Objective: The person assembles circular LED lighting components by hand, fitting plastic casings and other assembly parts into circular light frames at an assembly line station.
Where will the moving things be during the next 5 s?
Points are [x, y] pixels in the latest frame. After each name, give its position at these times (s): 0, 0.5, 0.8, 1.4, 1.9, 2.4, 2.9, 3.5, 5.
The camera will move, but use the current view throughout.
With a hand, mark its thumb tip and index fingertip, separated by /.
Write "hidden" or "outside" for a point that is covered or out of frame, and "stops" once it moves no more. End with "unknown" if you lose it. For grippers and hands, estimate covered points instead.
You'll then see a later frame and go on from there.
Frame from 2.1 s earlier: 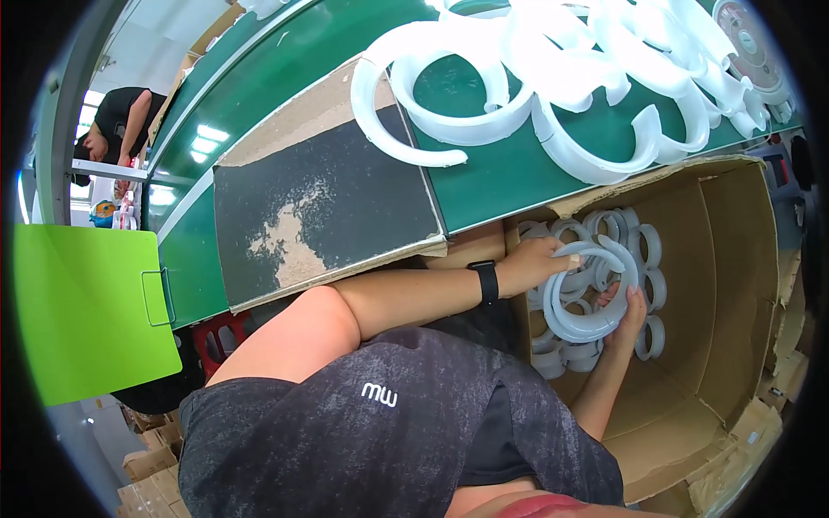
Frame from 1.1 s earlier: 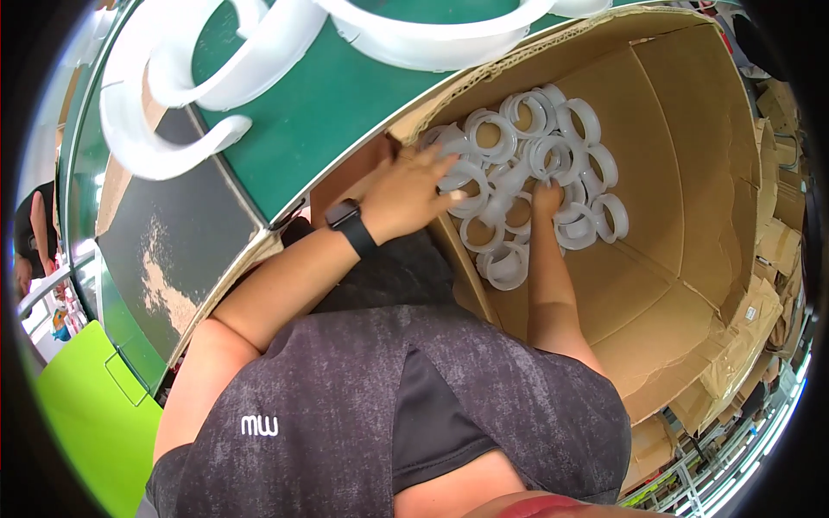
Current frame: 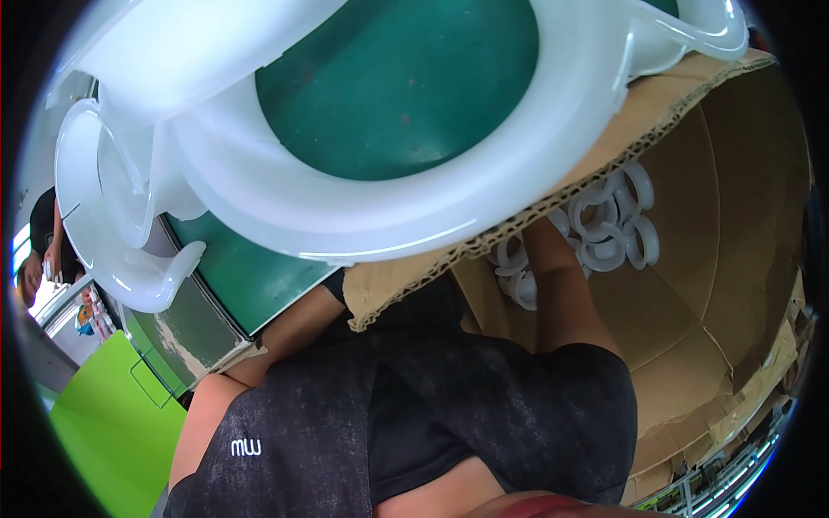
translucent C-shaped plastic cover: hidden hidden [491, 217] [477, 253] [481, 270] [485, 246] [479, 282] [476, 298] [522, 249]
translucent C-shaped plastic cover: hidden hidden [551, 191] [533, 230] [555, 231] [553, 284] [554, 263] [527, 261] [548, 226]
left hand: [445, 246]/[447, 203] [445, 244]/[447, 205] [484, 242]/[465, 179] [494, 180]/[509, 187] [520, 185]/[521, 205] [479, 159]/[484, 188] [501, 185]/[498, 209] [520, 213]/[507, 228] [508, 203]/[506, 197]
right hand: [495, 174]/[510, 164] [505, 185]/[514, 184] [533, 220]/[535, 210] [551, 238]/[570, 218] [593, 245]/[597, 221] [597, 242]/[581, 247] [560, 227]/[565, 226] [547, 247]/[535, 228] [577, 247]/[558, 226]

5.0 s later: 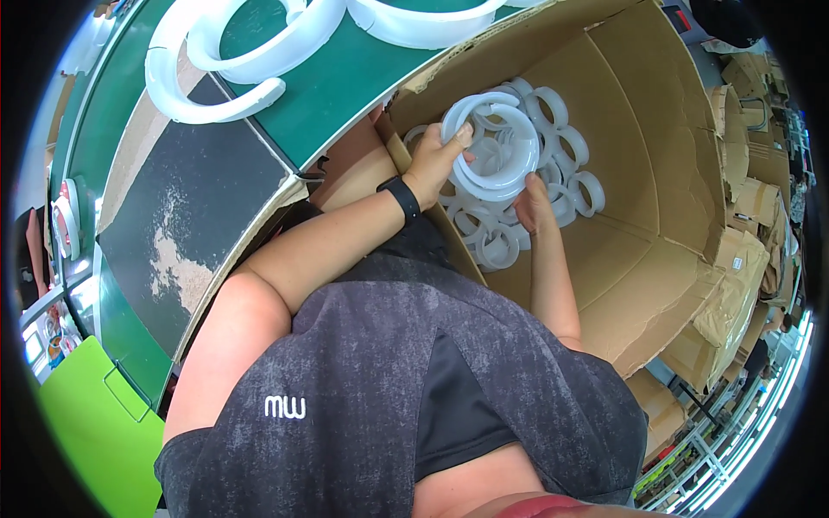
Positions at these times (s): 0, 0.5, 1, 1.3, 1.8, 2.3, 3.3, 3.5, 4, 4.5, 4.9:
translucent C-shaped plastic cover: [487, 142] [451, 138] [481, 147] [502, 153] [497, 143] [471, 147] hidden hidden hidden hidden hidden
translucent C-shaped plastic cover: [500, 161] [506, 174] [525, 150] [513, 151] [511, 142] [522, 168] hidden hidden hidden hidden hidden
LED lamp frame with battery: hidden hidden hidden hidden hidden hidden [93, 104] [93, 104] [65, 135] [87, 289] [139, 270]
white lamp housing half: hidden hidden hidden hidden hidden hidden [96, 105] [96, 105] [51, 130] hidden [128, 167]
left hand: [470, 122]/[465, 129] [443, 117]/[434, 123] [468, 149]/[444, 114] [481, 113]/[478, 130] [463, 109]/[461, 130] [456, 120]/[446, 134] [336, 318]/[368, 252] [220, 345]/[231, 287] [171, 397]/[159, 368] [95, 305]/[81, 264] [125, 248]/[103, 231]
right hand: [527, 168]/[507, 163] [530, 187]/[522, 185] [516, 152]/[528, 144] [569, 136]/[541, 115] [548, 134]/[530, 141] [544, 155]/[534, 167] unknown

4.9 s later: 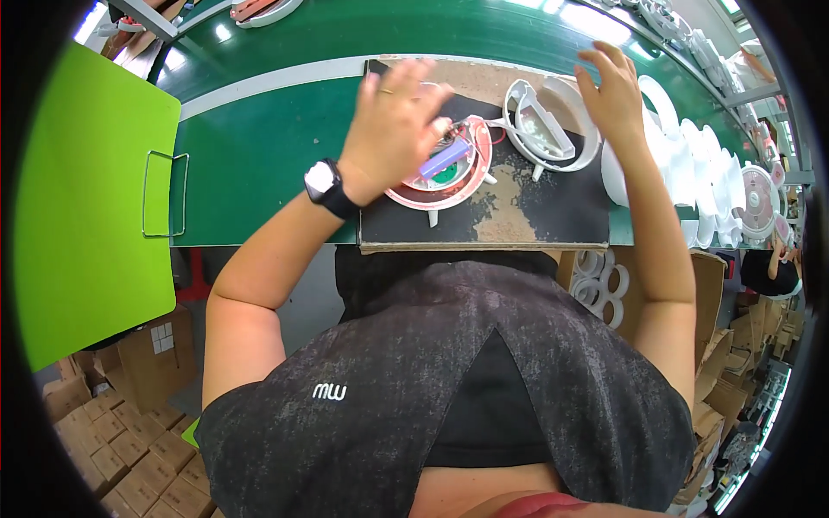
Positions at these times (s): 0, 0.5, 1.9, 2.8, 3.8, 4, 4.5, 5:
LED lamp frame with battery: [434, 153] [434, 160] [450, 173] [453, 174] [471, 177] [471, 177] [462, 175] [450, 205]
white C-shaped diffuser: [624, 168] [624, 168] [624, 168] [624, 168] [605, 117] [539, 110] [469, 160] [437, 207]
left hand: [446, 126]/[440, 86] [464, 189]/[483, 145] [479, 185]/[464, 181] [482, 176]/[486, 164] [543, 157]/[546, 128] [511, 131]/[531, 94] [441, 217]/[408, 136] [431, 171]/[407, 122]
right hand: [585, 70]/[584, 55] [482, 197]/[501, 168] [505, 192]/[506, 182] [499, 216]/[505, 201] [593, 187]/[601, 170] [578, 209]/[602, 133] [494, 217]/[476, 188] [489, 262]/[493, 241]

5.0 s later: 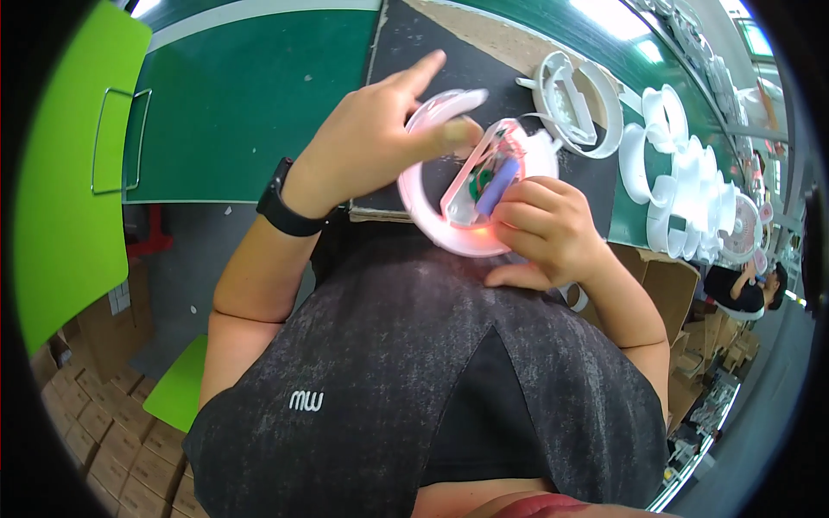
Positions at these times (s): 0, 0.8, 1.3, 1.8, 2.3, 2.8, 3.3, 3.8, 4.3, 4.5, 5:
LED lamp frame with battery: [479, 179] [510, 184] [535, 162] [478, 109] outside outside outside outside hidden hidden hidden
white lamp housing half: [576, 106] [576, 106] [576, 106] [607, 101] outside outside outside outside hidden hidden hidden
white C-shaped diffuser: [471, 181] [513, 186] [540, 164] [476, 110] outside outside outside outside hidden hidden hidden
LED lamp frame with battery: hidden hidden hidden outside outside [510, 129] [395, 130] [424, 140] [426, 146] stops
white lamp housing half: hidden hidden hidden outside outside [584, 90] [564, 121] [578, 99] stops
left hand: [467, 135]/[432, 70] [469, 125]/[477, 97] [511, 167]/[511, 105] [444, 193]/[475, 101] outside [538, 197]/[513, 84] [332, 26]/[301, 21] [468, 180]/[467, 126] [472, 155]/[450, 152] [474, 144]/[454, 142] [467, 147]/[469, 150]
right hand: [501, 246]/[511, 224] [536, 185]/[548, 149] [513, 208]/[544, 143] [584, 46]/[602, 7] outside [604, 164]/[586, 133] [644, 124]/[626, 105] [508, 156]/[518, 140] [494, 162]/[500, 156] [493, 163]/[499, 159] [496, 165]/[499, 163]

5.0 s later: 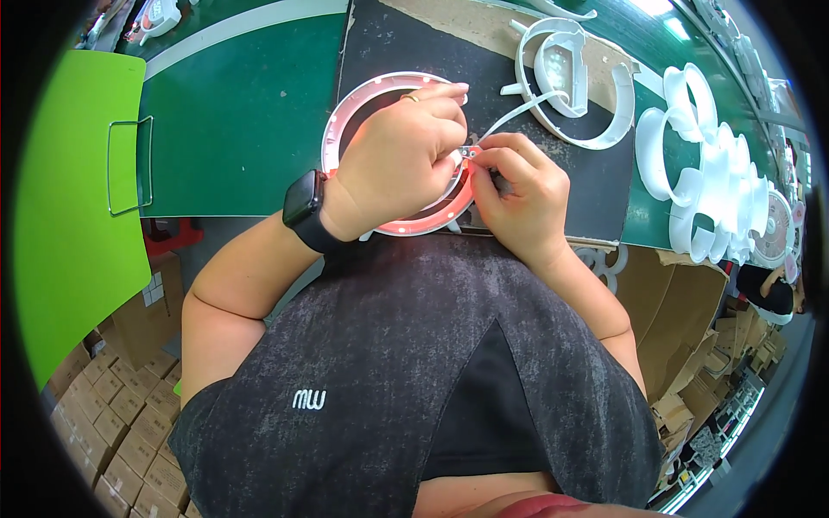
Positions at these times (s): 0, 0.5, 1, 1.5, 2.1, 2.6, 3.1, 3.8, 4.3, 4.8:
LED lamp frame with battery: [399, 153] [400, 153] [399, 153] [399, 154] [420, 138] [393, 208] [397, 151] [424, 169] [482, 171] [485, 170]
white C-shaped diffuser: [666, 155] [666, 155] [666, 155] [666, 155] [712, 151] [460, 153] [383, 138] [404, 163] [470, 179] [479, 175]
left hand: [443, 150]/[445, 153] [459, 154]/[461, 156] [446, 151]/[440, 155] [450, 150]/[445, 153] [493, 129]/[472, 115] [423, 150]/[459, 120] [264, 148]/[334, 81] [344, 73]/[398, 51] [456, 106]/[432, 72] [483, 105]/[498, 95]
right hand: [480, 165]/[483, 163] [479, 179]/[482, 167] [479, 190]/[477, 164] [535, 183]/[542, 159] [707, 192]/[715, 181] [551, 208]/[563, 136] [441, 206]/[405, 181] [510, 221]/[477, 204] [561, 171]/[563, 136] [547, 149]/[544, 133]

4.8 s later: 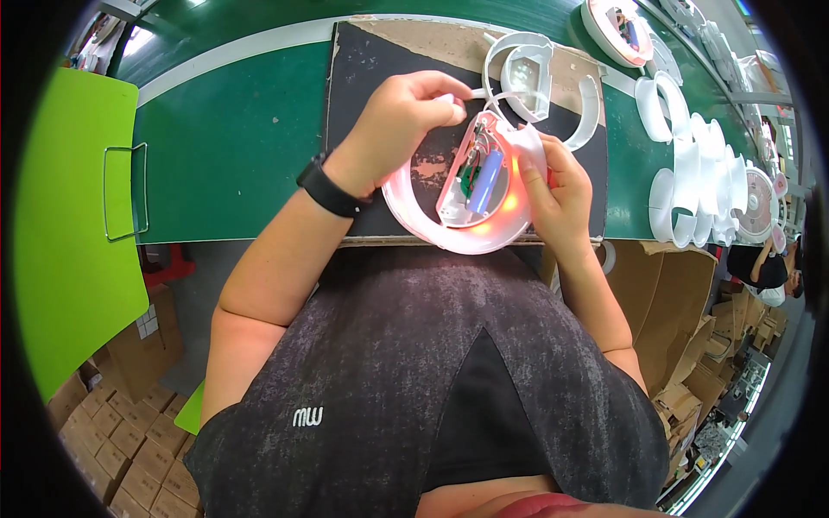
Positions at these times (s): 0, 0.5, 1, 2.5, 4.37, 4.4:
LED lamp frame with battery: [466, 179] [473, 183] [474, 193] [247, 14] stops
white C-shaped diffuser: [461, 184] [468, 187] [468, 196] [245, 15] stops
LED lamp frame with battery: hidden hidden hidden outside [377, 155] [377, 155]
white lamp housing half: hidden hidden hidden outside [556, 123] [556, 123]
left hand: [460, 120]/[473, 109] [426, 139]/[431, 102] [411, 136]/[413, 114] outside [422, 167]/[419, 166] [421, 166]/[415, 166]
right hand: [523, 155]/[519, 141] [520, 171]/[522, 142] [535, 182]/[540, 165] outside [446, 175]/[461, 158] [445, 173]/[460, 156]

